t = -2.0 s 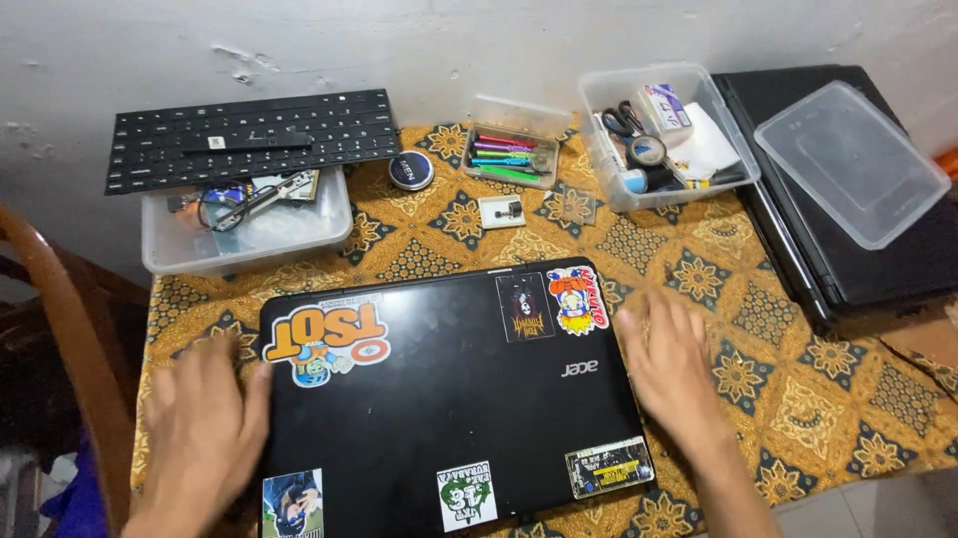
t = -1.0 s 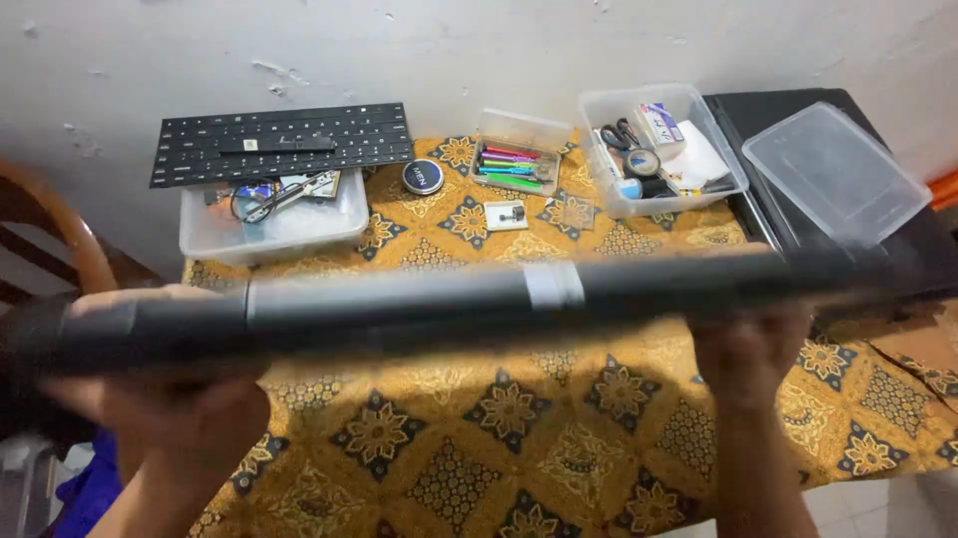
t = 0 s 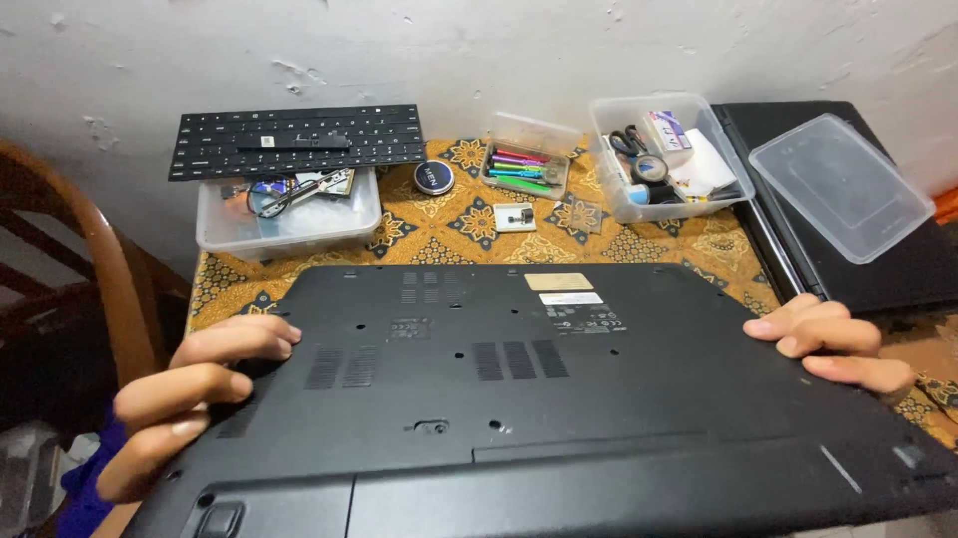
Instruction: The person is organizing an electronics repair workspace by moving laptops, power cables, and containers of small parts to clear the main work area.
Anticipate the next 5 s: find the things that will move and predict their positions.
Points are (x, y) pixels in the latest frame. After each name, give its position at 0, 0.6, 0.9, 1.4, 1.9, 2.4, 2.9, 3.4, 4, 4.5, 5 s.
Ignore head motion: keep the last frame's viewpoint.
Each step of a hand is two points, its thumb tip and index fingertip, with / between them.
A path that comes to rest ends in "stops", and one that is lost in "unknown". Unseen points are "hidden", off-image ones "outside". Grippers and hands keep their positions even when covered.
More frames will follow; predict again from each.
black Acer laptop with stickers: (509, 386) (527, 343) (532, 317) (531, 324) (495, 259) (521, 299) (515, 275) (520, 286) (562, 260) (545, 320) (562, 357)
left hand: (150, 433)/(188, 405) (334, 227)/(318, 207) (300, 198)/(353, 240) (177, 277)/(346, 247) (306, 232)/(337, 229) (324, 232)/(357, 246) (295, 239)/(334, 252) (300, 257)/(338, 249) (349, 271)/(363, 235) (346, 251)/(390, 260) (343, 273)/(405, 301)
right hand: (836, 367)/(821, 355) (709, 228)/(712, 188) (671, 286)/(649, 289) (661, 317)/(657, 322) (689, 287)/(708, 389) (727, 338)/(770, 414) (720, 336)/(724, 376) (721, 312)/(698, 298) (802, 286)/(800, 269) (754, 256)/(727, 262) (778, 301)/(774, 334)

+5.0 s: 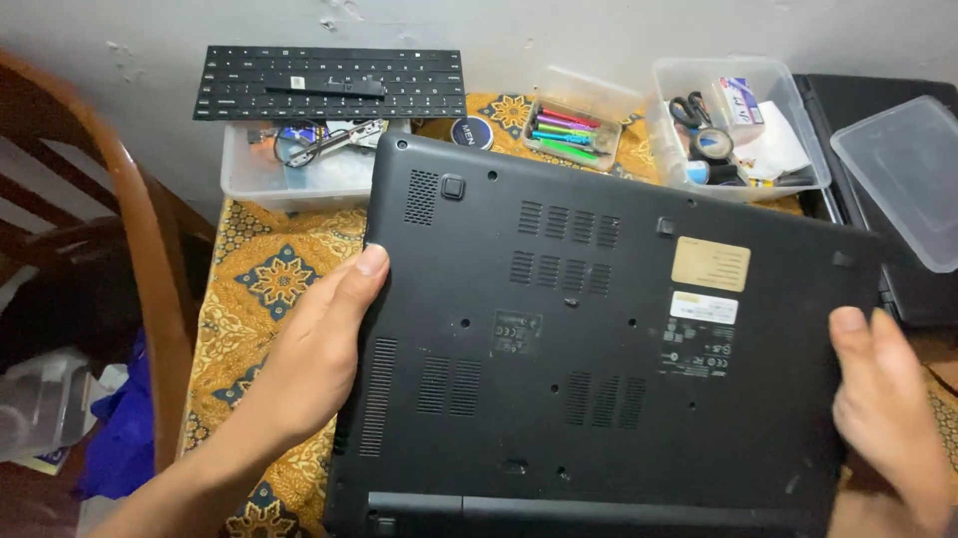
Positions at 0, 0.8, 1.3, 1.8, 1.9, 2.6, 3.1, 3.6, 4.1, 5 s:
black Acer laptop with stickers: (599, 351) (588, 367) (587, 363) (543, 349) (535, 346) (534, 349) (527, 356) (527, 363) (525, 363) (542, 356)
left hand: (376, 250)/(440, 282) (370, 293)/(425, 331) (364, 279)/(416, 316) (376, 267)/(392, 308) (379, 273)/(381, 318) (383, 281)/(377, 320) (383, 287)/(368, 316) (389, 300)/(368, 302) (386, 296)/(364, 305) (334, 272)/(336, 303)
right hand: (847, 312)/(834, 346) (820, 318)/(808, 349) (829, 321)/(801, 313) (711, 300)/(718, 317) (689, 293)/(682, 305) (674, 288)/(692, 300) (667, 290)/(681, 315) (662, 303)/(680, 318) (665, 305)/(677, 324) (779, 318)/(762, 295)

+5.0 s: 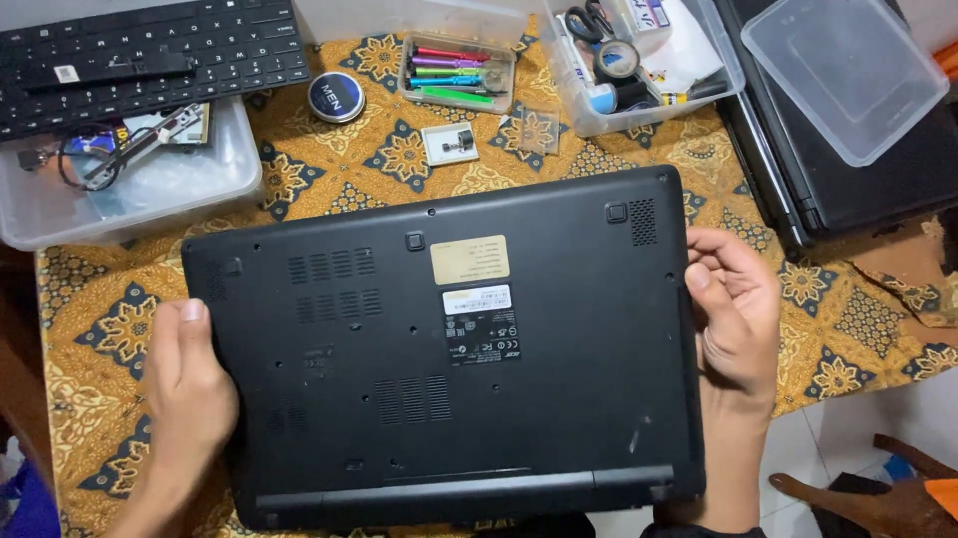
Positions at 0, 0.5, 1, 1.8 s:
left hand: (186, 308)/(207, 340) (201, 301)/(215, 335) (203, 304)/(211, 328) (237, 315)/(242, 334)
right hand: (691, 267)/(674, 237) (692, 267)/(679, 245) (636, 238)/(633, 247) (580, 260)/(604, 261)

